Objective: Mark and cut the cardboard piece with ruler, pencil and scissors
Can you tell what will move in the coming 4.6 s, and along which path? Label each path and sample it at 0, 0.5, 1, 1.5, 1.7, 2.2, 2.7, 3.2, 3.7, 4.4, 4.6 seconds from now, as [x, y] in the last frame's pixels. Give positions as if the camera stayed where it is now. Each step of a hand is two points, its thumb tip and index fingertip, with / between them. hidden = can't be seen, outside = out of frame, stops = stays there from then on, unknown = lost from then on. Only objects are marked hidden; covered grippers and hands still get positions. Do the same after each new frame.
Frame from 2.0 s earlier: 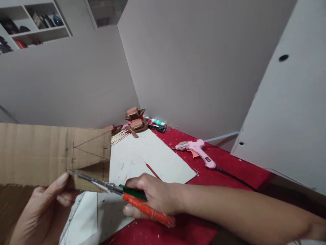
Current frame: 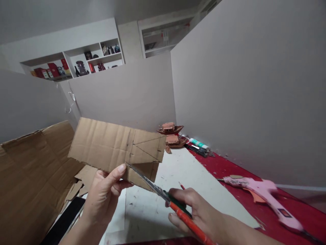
marked cardboard piece: [117, 148] [123, 149] [127, 150] [131, 150] [134, 154] [134, 154] [135, 150] [136, 155] [134, 169] [127, 145] [143, 158]
scissors with orange and green handles: [163, 194] [164, 194] [163, 193] [164, 194] [165, 191] [165, 192] [163, 175] [159, 187] [159, 187] [173, 179] [189, 161]
left hand: [126, 166]/[108, 184] [127, 167]/[119, 172] [129, 167]/[117, 178] [127, 168]/[125, 164] [126, 173]/[124, 170] [125, 169]/[124, 167] [134, 173]/[127, 165] [129, 168]/[134, 171] [130, 167]/[132, 173] [118, 163]/[123, 152] [132, 177]/[142, 164]
right hand: [169, 216]/[183, 216] [166, 217]/[186, 217] [166, 214]/[180, 214] [167, 213]/[180, 214] [167, 203]/[182, 208] [167, 205]/[182, 212] [161, 194]/[177, 198] [162, 207]/[182, 210] [163, 208]/[180, 209] [172, 197]/[172, 199] [177, 185]/[173, 184]

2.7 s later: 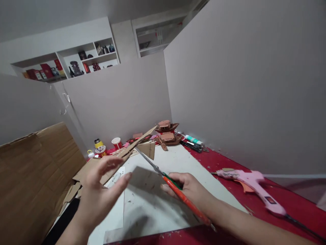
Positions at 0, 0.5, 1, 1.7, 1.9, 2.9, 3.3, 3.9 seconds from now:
marked cardboard piece: [131, 148] [133, 153] [131, 166] [124, 143] [140, 156] [155, 167] [160, 170] [168, 164]
scissors with orange and green handles: [159, 171] [156, 183] [156, 184] [169, 175] [183, 157] [183, 161] [184, 159] [190, 153]
left hand: [131, 170]/[123, 163] [126, 166]/[131, 169] [127, 165]/[129, 171] [115, 161]/[119, 150] [129, 175]/[138, 161] [145, 184]/[156, 174] [146, 182]/[157, 173] [155, 177]/[159, 186]
right hand: [158, 190]/[173, 193] [159, 202]/[178, 204] [159, 203]/[176, 203] [168, 192]/[168, 194] [172, 180]/[169, 180] [168, 182]/[160, 164] [168, 181]/[161, 164] [171, 170]/[168, 165]

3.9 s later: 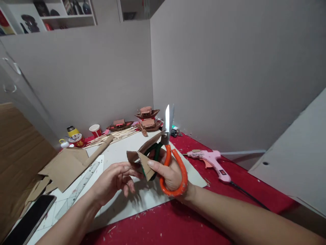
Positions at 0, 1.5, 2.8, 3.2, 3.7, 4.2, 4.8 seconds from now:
marked cardboard piece: [145, 151] [92, 132] [101, 134] [107, 139] [106, 139] [96, 143] [102, 146]
scissors with orange and green handles: [167, 139] [135, 186] [139, 174] [139, 173] [138, 173] [134, 176] [137, 179]
left hand: [132, 166]/[136, 173] [89, 153]/[86, 148] [102, 155]/[92, 156] [95, 160]/[89, 159] [94, 161]/[89, 156] [83, 170]/[73, 157] [89, 171]/[82, 165]
right hand: [148, 158]/[145, 152] [137, 211]/[139, 199] [138, 190]/[152, 187] [138, 187]/[154, 185] [138, 188]/[153, 185] [137, 193]/[150, 184] [138, 194]/[155, 190]

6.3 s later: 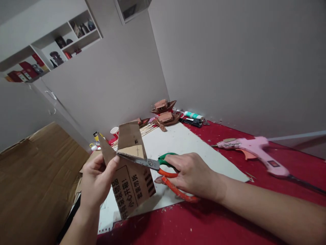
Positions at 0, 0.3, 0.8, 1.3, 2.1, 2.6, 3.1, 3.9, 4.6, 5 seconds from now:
marked cardboard piece: [128, 174] [127, 176] [121, 185] [114, 192] [104, 207] [102, 212] [104, 212] [107, 213] [103, 218] [121, 178]
scissors with orange and green handles: [153, 164] [153, 162] [154, 161] [154, 164] [158, 168] [157, 172] [157, 173] [157, 171] [158, 173] [168, 142]
small cardboard offcut: hidden hidden hidden hidden hidden hidden hidden hidden [148, 153] [164, 144]
left hand: [119, 157]/[120, 154] [117, 155]/[118, 153] [118, 155]/[124, 155] [116, 158]/[118, 155] [118, 165]/[116, 167] [118, 166]/[116, 171] [117, 164]/[119, 170] [118, 163]/[121, 168] [117, 166]/[120, 172] [114, 166]/[123, 168]
right hand: [155, 181]/[171, 173] [155, 178]/[167, 166] [156, 172]/[168, 164] [156, 175]/[169, 165] [158, 177]/[171, 173] [159, 181]/[173, 178] [158, 183]/[173, 180] [158, 181]/[173, 178] [158, 182]/[174, 179] [164, 158]/[171, 161]

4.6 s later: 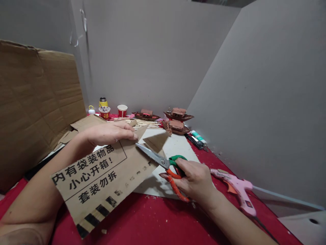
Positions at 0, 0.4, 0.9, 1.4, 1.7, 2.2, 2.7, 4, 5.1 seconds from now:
marked cardboard piece: [103, 176] [142, 150] [170, 128] [176, 122] [158, 105] [144, 90] [156, 102] [157, 105] [152, 105]
scissors with orange and green handles: [164, 163] [190, 143] [219, 137] [240, 137] [214, 136] [165, 160] [167, 161] [172, 166] [163, 163]
small cardboard offcut: [157, 142] [178, 143] [216, 145] [214, 163] [213, 175] stops
left hand: [137, 137]/[135, 144] [142, 135]/[146, 142] [155, 149]/[178, 150] [160, 131]/[157, 128] [160, 124]/[150, 127] [144, 106]/[139, 107] [155, 118]/[147, 120] [159, 120]/[145, 127] unknown
right hand: [163, 170]/[177, 175] [178, 154]/[179, 159] [211, 146]/[190, 150] [204, 148]/[202, 146] [198, 149]/[188, 153] [163, 180]/[171, 177] [165, 179]/[176, 178] [172, 182]/[185, 185] [170, 198]/[172, 189]

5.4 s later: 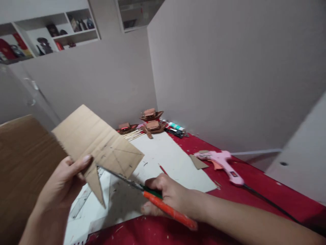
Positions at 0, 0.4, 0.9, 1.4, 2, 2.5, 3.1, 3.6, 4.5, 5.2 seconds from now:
marked cardboard piece: [94, 143] [99, 146] [87, 140] [73, 136] [122, 141] [115, 144] [59, 139] [71, 142] [82, 146] [84, 145]
scissors with orange and green handles: [138, 186] [136, 188] [137, 186] [145, 182] [177, 139] [176, 146] [140, 177] [137, 180] [140, 181] [141, 180]
left hand: [94, 160]/[87, 165] [94, 159]/[96, 156] [86, 155]/[86, 153] [76, 149]/[75, 150] [119, 163]/[127, 163] [142, 177]/[139, 165] [96, 160]/[94, 158] [102, 159]/[104, 156] [112, 160]/[113, 159] [113, 160]/[114, 157]
right hand: [140, 224]/[154, 207] [140, 217]/[159, 207] [140, 209]/[152, 203] [145, 202]/[155, 193] [153, 159]/[155, 154] [152, 166]/[154, 163] [144, 201]/[139, 195] [141, 211]/[137, 200] [139, 203]/[138, 196] [139, 199]/[146, 202]

